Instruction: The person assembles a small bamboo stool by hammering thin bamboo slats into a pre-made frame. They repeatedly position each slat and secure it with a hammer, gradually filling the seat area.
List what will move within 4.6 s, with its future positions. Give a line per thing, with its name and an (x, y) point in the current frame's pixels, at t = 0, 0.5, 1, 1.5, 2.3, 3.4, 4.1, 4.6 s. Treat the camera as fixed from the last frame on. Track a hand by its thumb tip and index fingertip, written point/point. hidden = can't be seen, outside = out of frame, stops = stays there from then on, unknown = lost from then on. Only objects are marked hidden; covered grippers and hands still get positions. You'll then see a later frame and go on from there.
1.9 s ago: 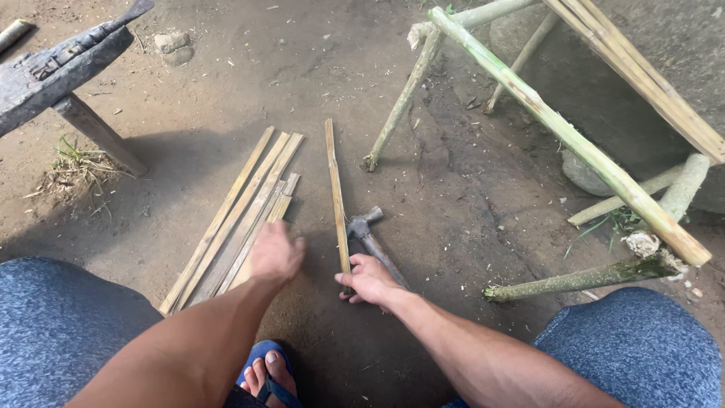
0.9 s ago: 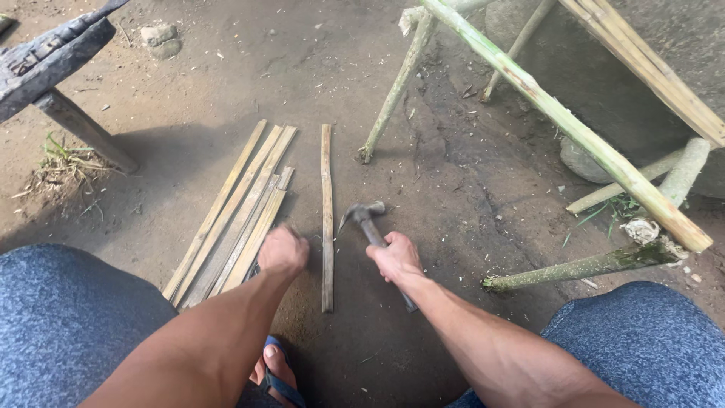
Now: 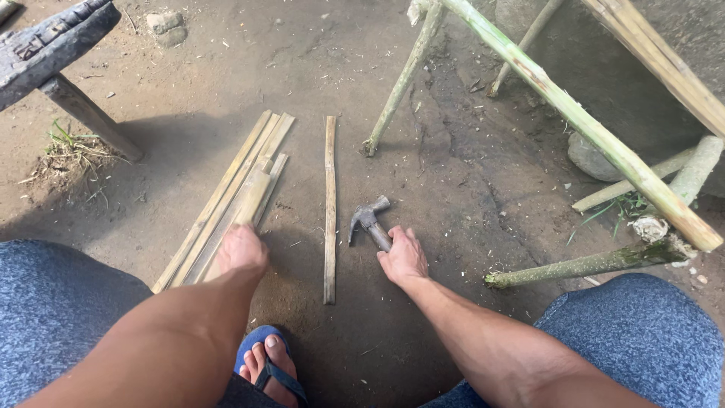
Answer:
claw hammer: (384, 240) (382, 239) (384, 243) (401, 250) (403, 287) stops
wide pale bamboo slat: (241, 221) (246, 221) (316, 198) (362, 177) (608, 96) (668, 80) (640, 72) (640, 74)
left hand: (250, 233)/(249, 238) (236, 249)/(215, 237) (310, 206)/(308, 205) (349, 189)/(336, 196) (465, 40)/(462, 59) (576, 53)/(573, 55) (582, 59)/(580, 66) (589, 57)/(587, 66)
right hand: (381, 254)/(392, 234) (380, 253)/(389, 231) (375, 254)/(391, 236) (397, 257)/(411, 243) (540, 249)/(532, 249) (712, 194)/outside (714, 177)/outside (714, 179)/outside

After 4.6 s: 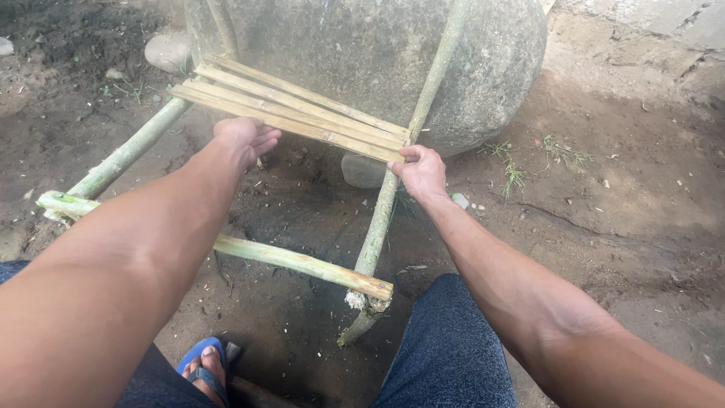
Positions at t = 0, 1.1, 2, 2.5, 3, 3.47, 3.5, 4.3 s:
thin crooked bamboo slat: outside outside (107, 404) (104, 400) (62, 321) (189, 207) (198, 199) (279, 134)
left hand: (255, 121)/(264, 123) (71, 300)/(88, 293) outside outside (71, 301)/(91, 304) (166, 180)/(179, 176) (180, 174)/(191, 170) (276, 131)/(282, 128)
right hand: (392, 165)/(404, 152) (217, 319)/(211, 303) outside/(156, 397) outside/(146, 394) (147, 375)/(162, 364) (317, 255)/(312, 250) (329, 244)/(325, 240) (398, 164)/(398, 161)

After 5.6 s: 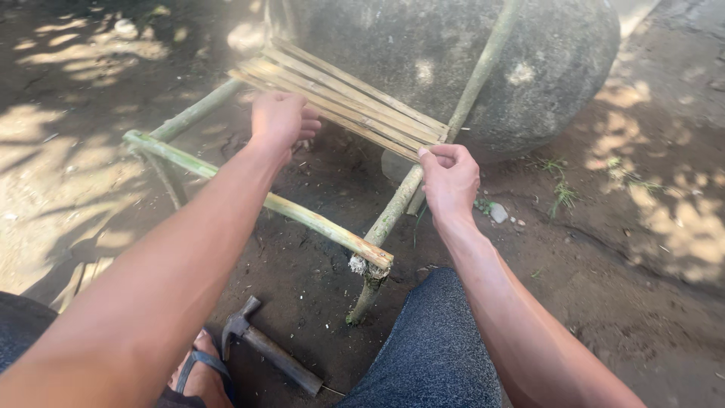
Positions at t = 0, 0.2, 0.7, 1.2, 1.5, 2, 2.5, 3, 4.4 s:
greyish bamboo slat: (71, 361) (71, 361) (71, 361) (71, 361) (63, 361) (71, 256) (182, 136) (320, 123) (331, 120)
left hand: (301, 95)/(307, 103) (250, 92)/(259, 101) (102, 263)/(103, 267) (75, 388)/(66, 393) (71, 389)/(55, 386) (45, 241)/(49, 252) (149, 115)/(165, 122) (304, 106)/(306, 100) (313, 107)/(312, 110)
right hand: (423, 151)/(433, 151) (363, 145)/(369, 145) (134, 270)/(142, 263) (124, 333)/(136, 327) (143, 342)/(152, 339) (122, 309)/(145, 307) (300, 213)/(303, 207) (427, 178)/(420, 183) (434, 158)/(446, 166)

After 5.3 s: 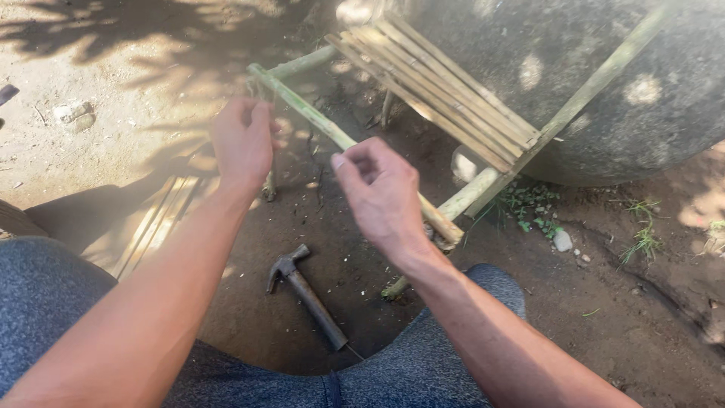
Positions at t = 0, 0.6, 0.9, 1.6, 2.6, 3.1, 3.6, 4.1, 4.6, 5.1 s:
yellowish bamboo slat: (145, 227) (145, 227) (145, 227) (188, 166) (406, 96) (418, 121) (412, 115) (415, 111) (417, 111) (422, 103)
left hand: (265, 108)/(271, 111) (157, 259)/(132, 256) (157, 264)/(127, 255) (199, 181)/(185, 188) (409, 86)/(412, 87) (416, 116)/(423, 115) (402, 107)/(409, 108) (408, 108)/(415, 107) (410, 107)/(416, 108) (395, 73)/(399, 79)
right hand: (339, 161)/(344, 163) (231, 232)/(241, 234) (231, 249)/(240, 253) (253, 232)/(261, 237) (495, 183)/(493, 185) (506, 197)/(503, 195) (500, 185)/(504, 186) (509, 182)/(515, 186) (513, 184)/(518, 186) (507, 156)/(517, 159)

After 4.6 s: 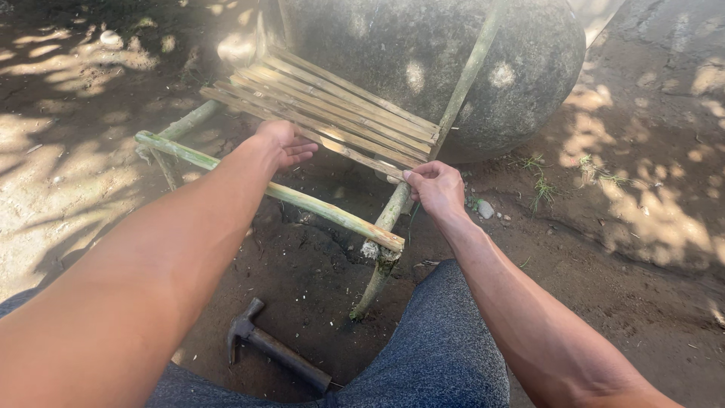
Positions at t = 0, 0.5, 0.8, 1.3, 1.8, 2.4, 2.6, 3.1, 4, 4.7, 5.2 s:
tan bamboo slat: (54, 329) (54, 329) (54, 329) (54, 329) (54, 329) (94, 280) (91, 250) (187, 137) (298, 138) (305, 139) (305, 139)
broad tan bamboo slat: (75, 319) (75, 319) (75, 319) (75, 319) (75, 319) (102, 284) (100, 256) (176, 152) (276, 142) (286, 157) (281, 161)
left hand: (296, 130)/(304, 129) (265, 105)/(272, 109) (191, 133)/(197, 137) (92, 333)/(85, 342) (110, 391)/(72, 394) (104, 299)/(108, 310) (112, 263)/(132, 262) (190, 152)/(192, 164) (292, 144)/(292, 148) (313, 152)/(311, 140) (325, 140)/(308, 147)
right hand: (406, 175)/(412, 176) (389, 156)/(400, 155) (307, 157)/(310, 154) (136, 310)/(147, 304) (147, 345)/(157, 341) (150, 325)/(163, 323) (144, 304)/(156, 306) (234, 199)/(233, 205) (347, 189)/(349, 178) (401, 201)/(405, 188) (405, 182)/(406, 179)

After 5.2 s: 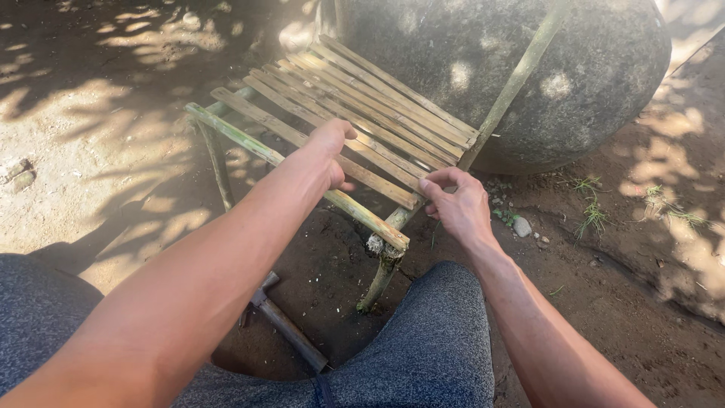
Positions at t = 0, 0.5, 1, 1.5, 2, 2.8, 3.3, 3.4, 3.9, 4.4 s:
brownish bamboo slat: hidden hidden hidden hidden hidden (171, 297) (184, 89) (223, 84) (297, 138) (308, 150)
left hand: (354, 130)/(340, 137) (352, 131)/(345, 138) (351, 127)/(338, 137) (270, 123)/(256, 116) (134, 260)/(135, 263) (169, 306)/(147, 302) (169, 87)/(177, 91) (210, 81)/(226, 92) (277, 120)/(286, 119) (282, 127)/(288, 134)
right hand: (423, 183)/(426, 181) (400, 202)/(409, 193) (401, 201)/(409, 189) (321, 176)/(327, 167) (179, 251)/(184, 246) (194, 251)/(202, 249) (245, 183)/(271, 163) (279, 160)/(296, 141) (343, 169)/(354, 159) (349, 168)/(363, 170)

